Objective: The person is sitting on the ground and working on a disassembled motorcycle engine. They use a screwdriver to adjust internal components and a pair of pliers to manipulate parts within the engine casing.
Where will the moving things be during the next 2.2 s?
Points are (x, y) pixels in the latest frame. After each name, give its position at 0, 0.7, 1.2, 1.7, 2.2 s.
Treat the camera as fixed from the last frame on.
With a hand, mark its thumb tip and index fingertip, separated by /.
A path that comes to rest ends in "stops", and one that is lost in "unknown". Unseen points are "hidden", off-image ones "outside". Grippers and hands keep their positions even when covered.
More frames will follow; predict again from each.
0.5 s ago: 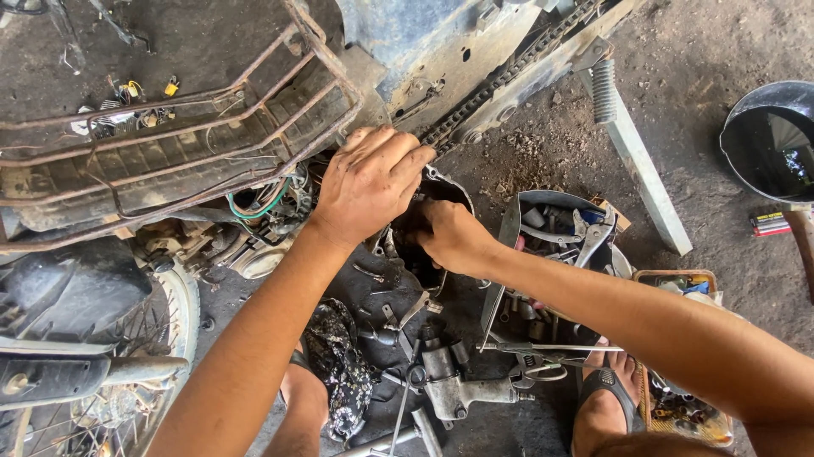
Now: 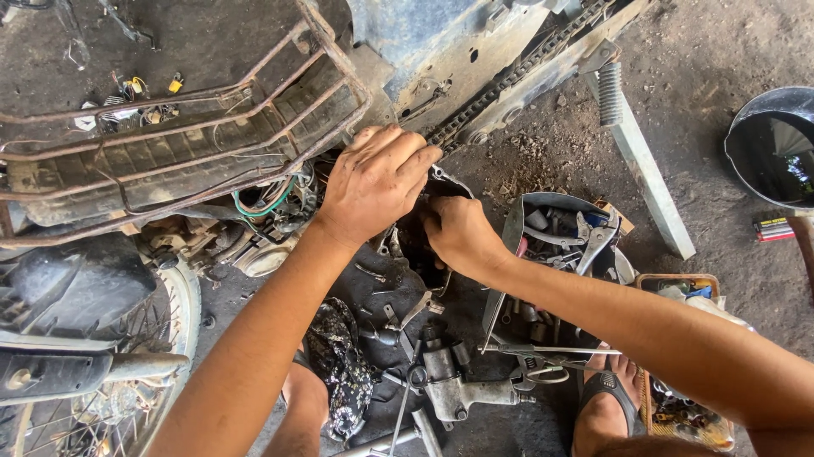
right hand: (424, 218)/(426, 229) (418, 235)/(418, 238) (419, 244)/(427, 245) (424, 218)/(423, 224) (426, 230)/(423, 238)

